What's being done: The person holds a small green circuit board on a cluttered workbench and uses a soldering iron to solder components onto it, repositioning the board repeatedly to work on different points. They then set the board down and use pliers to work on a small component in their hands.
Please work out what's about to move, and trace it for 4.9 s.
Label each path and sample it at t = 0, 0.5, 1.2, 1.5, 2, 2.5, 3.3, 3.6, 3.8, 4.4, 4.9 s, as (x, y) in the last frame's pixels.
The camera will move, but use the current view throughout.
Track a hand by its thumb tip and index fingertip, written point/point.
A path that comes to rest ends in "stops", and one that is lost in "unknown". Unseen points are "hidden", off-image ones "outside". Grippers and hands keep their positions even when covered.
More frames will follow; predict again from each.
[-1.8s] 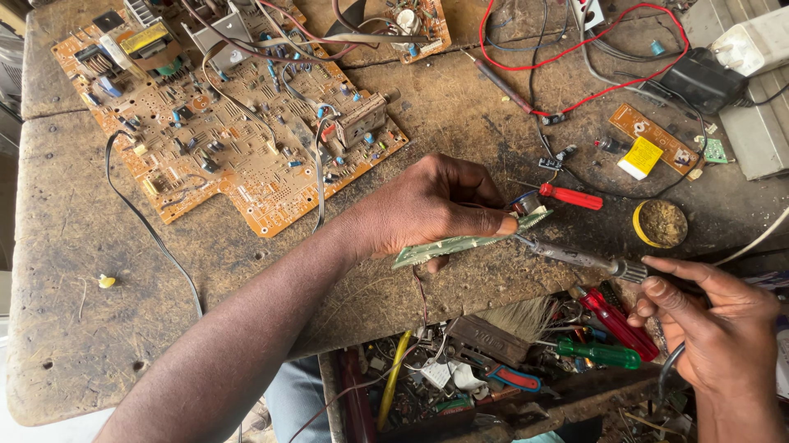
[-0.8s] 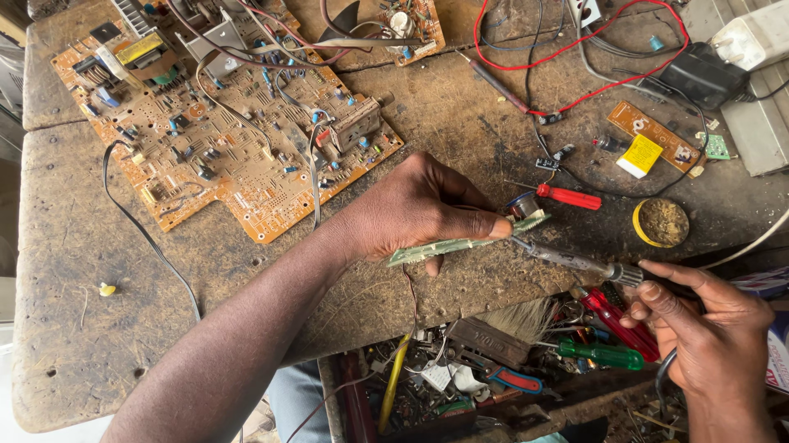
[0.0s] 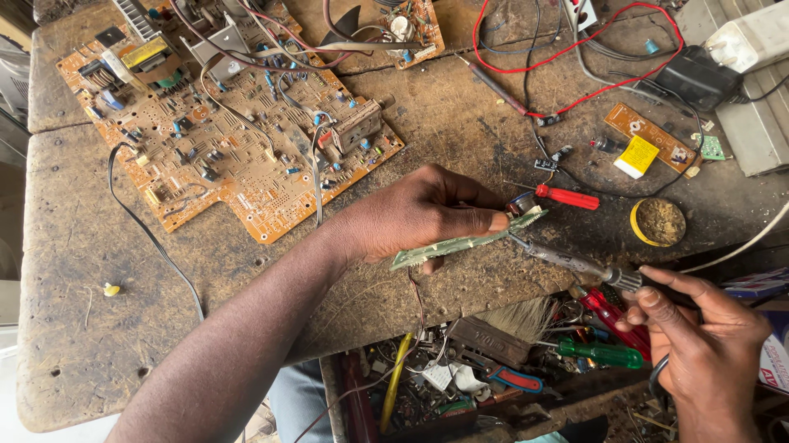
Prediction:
soldering iron: (619, 277) (629, 288) (627, 285) (632, 294) (613, 321) (604, 321) (596, 322) (596, 322) (596, 323) (591, 323) (583, 326)
left hand: (504, 226)/(512, 220) (506, 225)/(518, 200) (507, 225)/(516, 199) (506, 226)/(518, 200) (503, 233)/(516, 206) (497, 229)/(506, 188) (501, 232)/(514, 201) (502, 231)/(515, 209) (500, 232)/(511, 211) (497, 232)/(512, 200) (493, 232)/(509, 204)
right hand: (649, 297)/(649, 277) (658, 309)/(658, 295) (659, 307)/(657, 292) (658, 320)/(666, 305) (628, 366)/(657, 348) (612, 361)/(646, 347) (601, 358)/(634, 348) (599, 357)/(636, 348) (604, 361)/(635, 345) (598, 363)/(631, 348) (583, 364)/(620, 356)

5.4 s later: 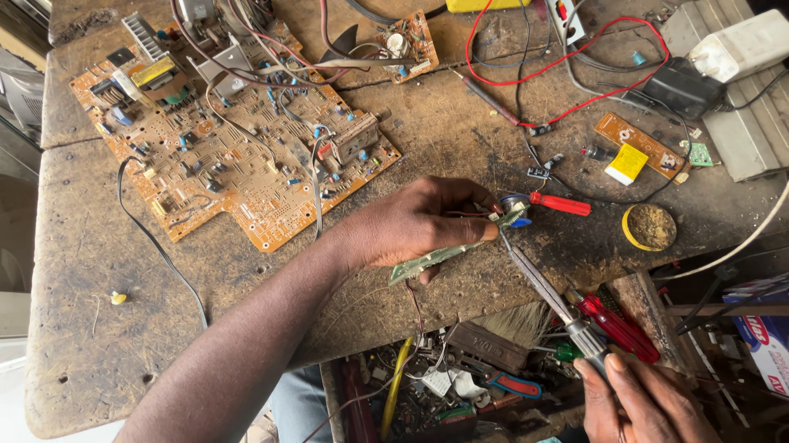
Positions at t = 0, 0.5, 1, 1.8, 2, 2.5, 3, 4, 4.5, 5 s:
small green circuit board: (457, 249) (458, 245) (437, 252) (520, 223) (509, 224) (446, 177) (481, 155) (508, 191) (502, 173) (522, 157)
soldering iron: (581, 332) (588, 332) outside (769, 199) stops
small black and silver component: hidden hidden hidden hidden hidden (503, 201) (587, 164) hidden hidden hidden
left hand: (496, 235)/(501, 217) (492, 227)/(500, 216) (476, 232)/(488, 218) (509, 259)/(527, 207) (493, 243)/(506, 201) (465, 153)/(466, 123) (485, 181)/(475, 116) (486, 247)/(524, 129) (474, 224)/(485, 79) (455, 183)/(476, 69)
right hand: (582, 370)/(616, 359) (601, 372)/(634, 367) outside (785, 233)/outside (751, 237)/(758, 219) (510, 223)/(515, 189) (582, 171)/(598, 159) (515, 217)/(533, 173) (534, 202)/(557, 165) (563, 179)/(599, 131)

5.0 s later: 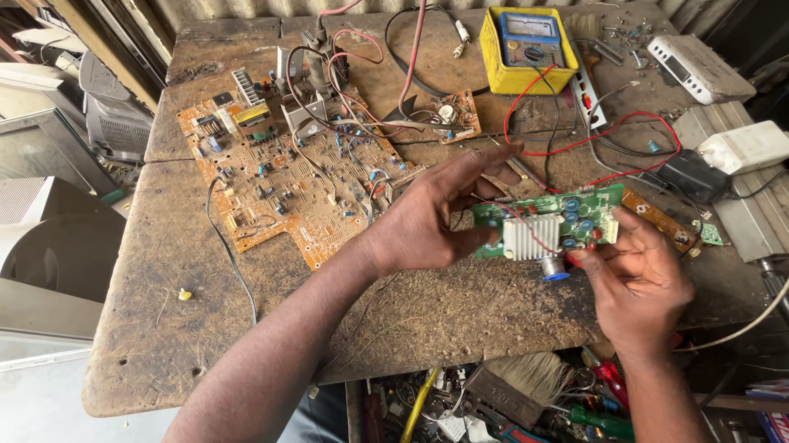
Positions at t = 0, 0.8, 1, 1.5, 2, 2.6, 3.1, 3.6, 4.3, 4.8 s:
small green circuit board: (547, 224) (547, 228) (550, 228) (550, 231) (549, 240) (526, 256) (485, 230) (496, 225) (502, 202) (493, 202)
pliers with blue and orange handles: (513, 432) (513, 432) (513, 432) (513, 432) (513, 432) (513, 432) (513, 432) (513, 432) (537, 412) (522, 389)
left hand: (487, 239)/(515, 147) (481, 209)/(507, 195) (482, 213)/(514, 202) (475, 244)/(518, 208) (472, 235)/(513, 220) (513, 270)/(540, 219) (477, 198)/(502, 215) (493, 186)/(519, 204) (486, 190)/(515, 155) (480, 190)/(502, 162)
right hand: (583, 248)/(617, 209) (583, 251)/(614, 203) (586, 247)/(609, 204) (587, 245)/(603, 215) (591, 242)/(601, 236) (575, 246)/(588, 229) (678, 234)/(676, 238) outside/(541, 423) (559, 427)/(546, 407) (547, 419)/(558, 394)

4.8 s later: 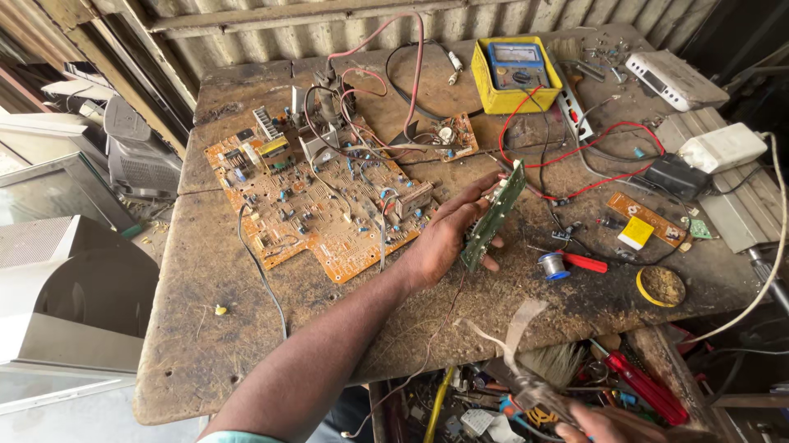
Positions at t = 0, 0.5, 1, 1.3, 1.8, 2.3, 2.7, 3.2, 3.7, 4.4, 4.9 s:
small green circuit board: (493, 215) (493, 215) (496, 225) (504, 223) (513, 235) (541, 235) (539, 235) (536, 226) (541, 232) (539, 240) (537, 245)
pliers with blue and orange handles: (536, 396) (587, 394) (469, 361) (486, 334) (413, 397) (596, 263) (586, 265) (578, 267) (569, 266) (564, 265) (562, 263)
left hand: (480, 205)/(499, 177) (473, 208)/(493, 181) (485, 215)/(498, 192) (488, 219)/(502, 193) (498, 223)/(521, 199) (534, 261)/(530, 232) (535, 267)/(530, 235) (519, 245)/(528, 223) (522, 245)/(531, 221) (519, 245)/(528, 224) (514, 242)/(525, 224)
right hand: (564, 427)/(572, 401) (644, 440)/outside (482, 384)/(496, 371) (499, 367)/(506, 346) (430, 413)/(426, 375) (582, 263)/(620, 234) (576, 267)/(613, 238) (567, 267)/(598, 237) (557, 268)/(588, 235) (554, 270)/(586, 237) (565, 279)/(577, 242)

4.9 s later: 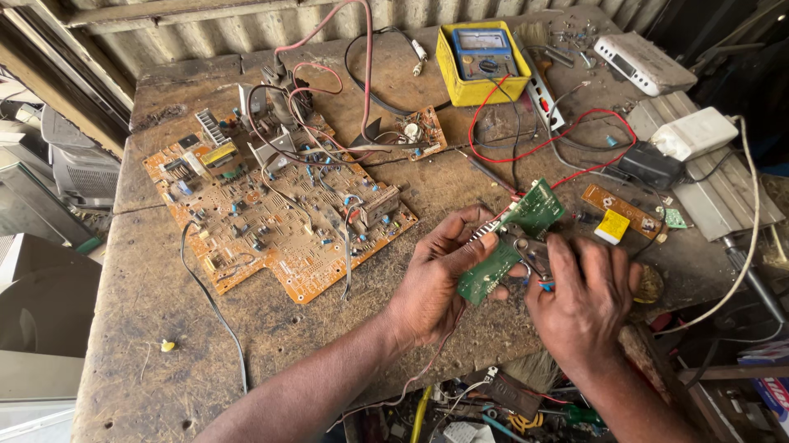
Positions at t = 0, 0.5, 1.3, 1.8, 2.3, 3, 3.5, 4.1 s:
small green circuit board: (510, 240) (515, 243) (498, 222) (509, 239) (518, 250) (510, 274) (513, 251) (517, 242)
pliers with blue and orange handles: (536, 260) (542, 257) (536, 267) (590, 268) (608, 292) (572, 300) (609, 297) (629, 251)
left hand: (488, 238)/(498, 219) (493, 240)/(502, 223) (482, 225)/(488, 209) (482, 233)/(498, 209) (507, 276)/(515, 247) (507, 298)/(520, 264) (504, 283)/(513, 243) (505, 274)/(511, 237)
right hand: (541, 270)/(551, 233) (546, 259)/(559, 250) (543, 276)/(543, 266) (571, 258)/(581, 240) (552, 266)/(593, 241) (531, 280)/(550, 265) (570, 272)/(602, 266) (589, 245)/(608, 250)

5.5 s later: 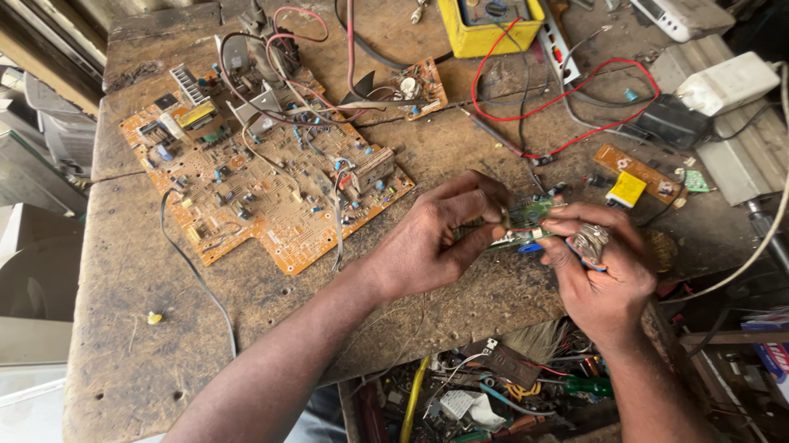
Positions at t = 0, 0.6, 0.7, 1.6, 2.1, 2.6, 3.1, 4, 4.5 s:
small green circuit board: (518, 225) (515, 219) (513, 214) (435, 127) (351, 114) (337, 170) (320, 195) stops
pliers with blue and orange handles: (589, 246) (592, 245) (604, 239) hidden hidden (522, 386) stops
blue spool of solder wire: (530, 246) (530, 246) (530, 246) (530, 246) (530, 246) (530, 246) (527, 238) (523, 226) (537, 230)
small black and silver component: (545, 194) (545, 194) (545, 194) (545, 194) (545, 194) (545, 194) (490, 196) (483, 214) (489, 219)
left hand: (497, 231)/(498, 222) (498, 269)/(515, 186) (492, 258)/(506, 164) (422, 126)/(438, 105) (354, 147)/(353, 106) (353, 210)/(324, 126) (485, 229)/(490, 192) (482, 230)/(485, 212) (473, 230)/(478, 218)
right hand: (546, 233)/(550, 221) (556, 236)/(561, 228) (569, 230)/(579, 221) (499, 370)/(487, 345) (517, 357)/(513, 348) (572, 195)/(557, 179) (501, 207)/(505, 190) (505, 224)/(512, 194) (490, 236)/(511, 206)

